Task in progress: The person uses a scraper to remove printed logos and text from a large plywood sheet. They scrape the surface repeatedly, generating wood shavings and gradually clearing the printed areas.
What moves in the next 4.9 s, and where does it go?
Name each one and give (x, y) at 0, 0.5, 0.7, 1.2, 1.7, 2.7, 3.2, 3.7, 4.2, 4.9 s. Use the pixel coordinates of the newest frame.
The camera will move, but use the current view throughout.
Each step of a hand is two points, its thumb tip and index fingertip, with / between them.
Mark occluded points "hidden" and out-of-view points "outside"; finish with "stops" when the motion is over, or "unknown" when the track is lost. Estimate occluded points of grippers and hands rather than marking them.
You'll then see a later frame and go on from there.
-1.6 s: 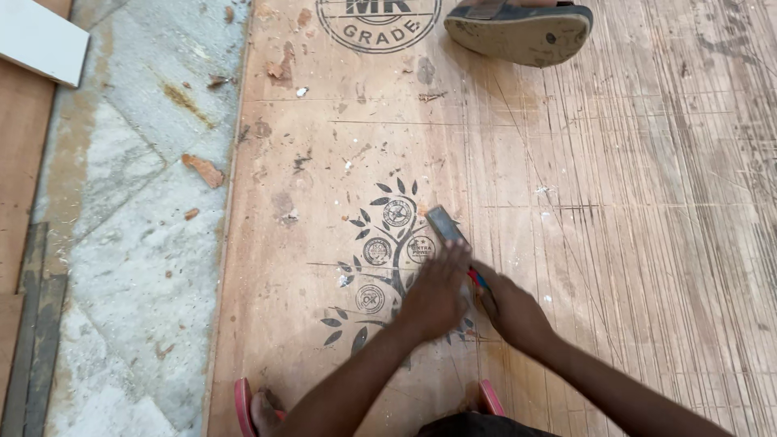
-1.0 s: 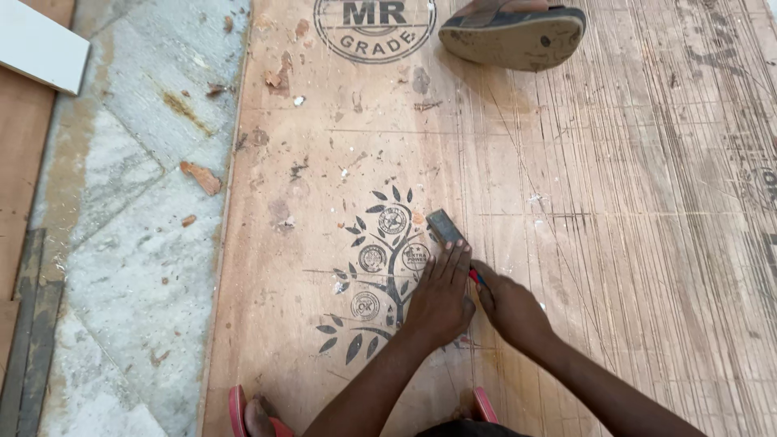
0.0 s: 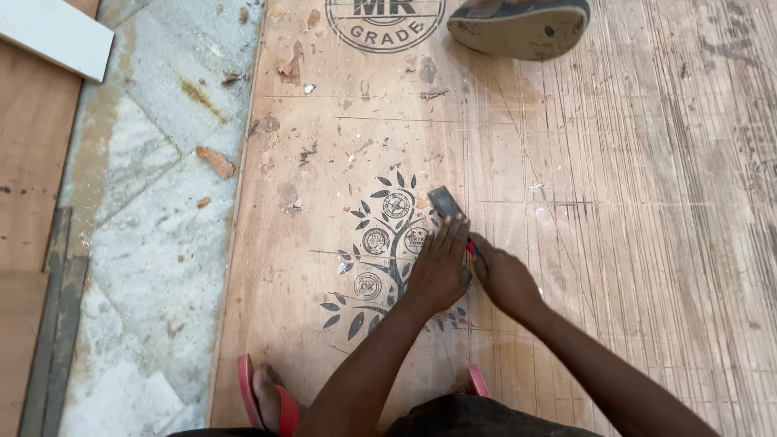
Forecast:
chisel with red and blue handle: (464, 235) (464, 247) (465, 239) (462, 233) (462, 250) (461, 243) (458, 242) (477, 218) (495, 215) (493, 215)
left hand: (466, 277)/(463, 229) (468, 276)/(462, 227) (466, 275)/(462, 227) (471, 268)/(460, 223) (468, 275)/(459, 226) (468, 259)/(458, 219) (461, 270)/(453, 226) (465, 290)/(461, 243) (340, 151)/(300, 127) (348, 177)/(317, 148)
right hand: (476, 266)/(475, 239) (476, 266)/(474, 239) (476, 267)/(472, 239) (473, 263)/(470, 236) (475, 264)/(472, 236) (469, 259)/(465, 231) (465, 263)/(462, 234) (486, 240)/(488, 232) (500, 231)/(503, 234) (498, 248)/(508, 216)

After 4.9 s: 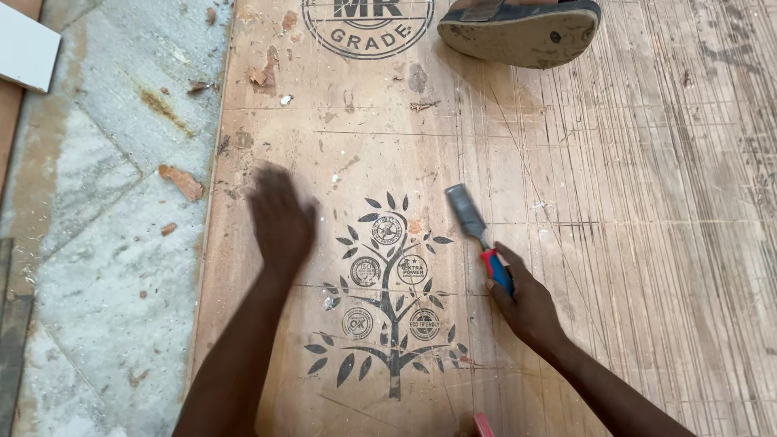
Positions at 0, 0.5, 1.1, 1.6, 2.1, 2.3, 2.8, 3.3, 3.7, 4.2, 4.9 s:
chisel with red and blue handle: (484, 245) (463, 208) (548, 277) (568, 321) (529, 389) (538, 405) (542, 411) (536, 413) (516, 401) (448, 340) (326, 267)
left hand: (318, 202)/(280, 171) (449, 255)/(455, 216) (479, 332)/(481, 286) (430, 378)/(446, 341) (438, 367)/(441, 327) (451, 420)/(464, 372) (465, 409)/(484, 376) (467, 422)/(482, 383) (465, 430)/(474, 381) (405, 373)/(406, 329) (325, 303)/(320, 249)
right hand: (491, 283)/(501, 246) (469, 238)/(470, 203) (551, 308)/(558, 272) (568, 359)/(587, 332) outside/(545, 394) outside/(548, 404) outside/(551, 408) outside/(538, 412) outside/(537, 405) (490, 375)/(466, 340) (342, 303)/(336, 264)

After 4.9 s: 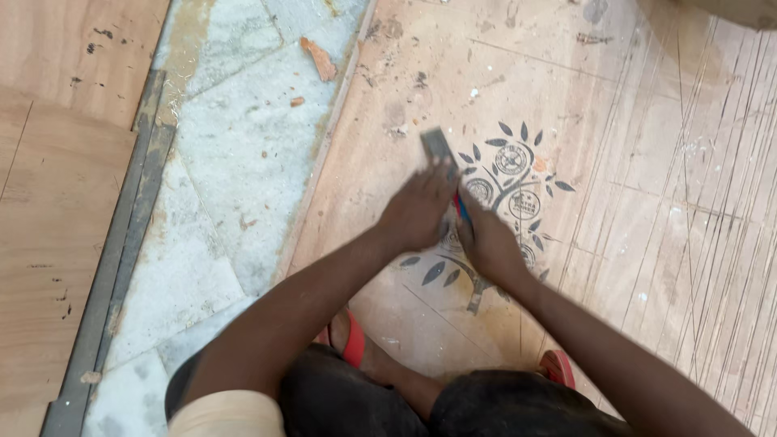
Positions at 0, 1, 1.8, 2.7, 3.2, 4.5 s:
chisel with red and blue handle: (454, 188) (410, 102) (395, 86) (416, 50) stops
left hand: (442, 220)/(455, 169) (410, 173)/(418, 107) (402, 164)/(402, 83) (412, 139)/(417, 71) (414, 140)/(417, 72) (418, 120)/(417, 48)
right hand: (460, 225)/(463, 188) (416, 134)/(424, 108) (400, 110)/(412, 89) (419, 83)/(424, 59) (418, 83)/(424, 59) (415, 63)/(424, 38)

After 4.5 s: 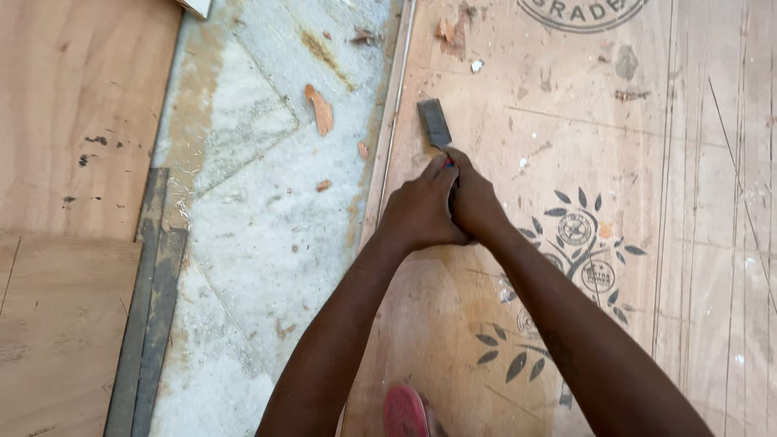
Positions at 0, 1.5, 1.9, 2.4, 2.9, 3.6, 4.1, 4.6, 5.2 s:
chisel with red and blue handle: (447, 154) (439, 162) (441, 158) (450, 157) (457, 151) (463, 136) (505, 215) (524, 184) (527, 193)
left hand: (470, 235)/(452, 154) (463, 238)/(446, 163) (464, 237)/(447, 160) (479, 242)/(459, 162) (485, 244)/(464, 162) (491, 224)/(470, 146) (521, 305)/(513, 230) (533, 295)/(535, 218) (541, 288)/(540, 202)
right hand: (449, 166)/(452, 137) (445, 170)/(444, 142) (444, 166)/(446, 138) (459, 175)/(454, 151) (466, 172)/(462, 149) (470, 153)/(467, 135) (513, 242)/(510, 207) (524, 219)/(526, 193) (525, 205)/(526, 184)

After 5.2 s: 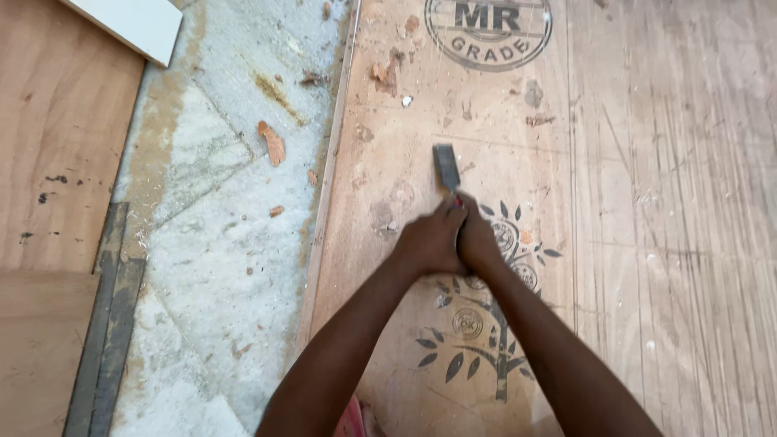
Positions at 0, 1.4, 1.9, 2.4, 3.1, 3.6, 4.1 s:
chisel with red and blue handle: (456, 197) (463, 184) (467, 163) (467, 165) (465, 170) (465, 170) (465, 156)
left hand: (473, 276)/(466, 203) (475, 267)/(468, 195) (475, 244)/(470, 176) (477, 241)/(472, 168) (479, 240)/(473, 162) (483, 240)/(474, 158) (478, 234)/(472, 153)
right hand: (458, 209)/(460, 191) (464, 205)/(465, 187) (465, 185)/(467, 170) (472, 178)/(471, 159) (462, 178)/(469, 156) (468, 177)/(471, 157) (461, 175)/(470, 154)

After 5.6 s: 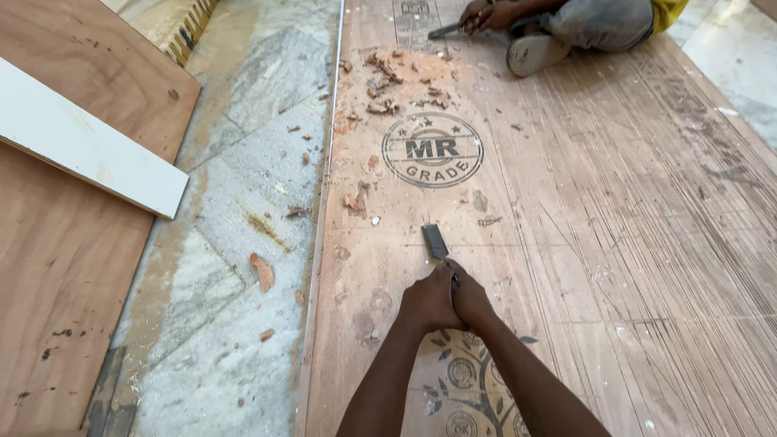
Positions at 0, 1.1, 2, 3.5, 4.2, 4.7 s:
chisel with red and blue handle: (446, 263) (440, 285) (439, 279) outside hidden outside
left hand: (468, 339)/(447, 278) (462, 343)/(442, 275) (468, 350)/(442, 293) outside unknown
right hand: (452, 285)/(449, 269) (442, 287)/(440, 267) (446, 296)/(439, 279) outside outside unknown

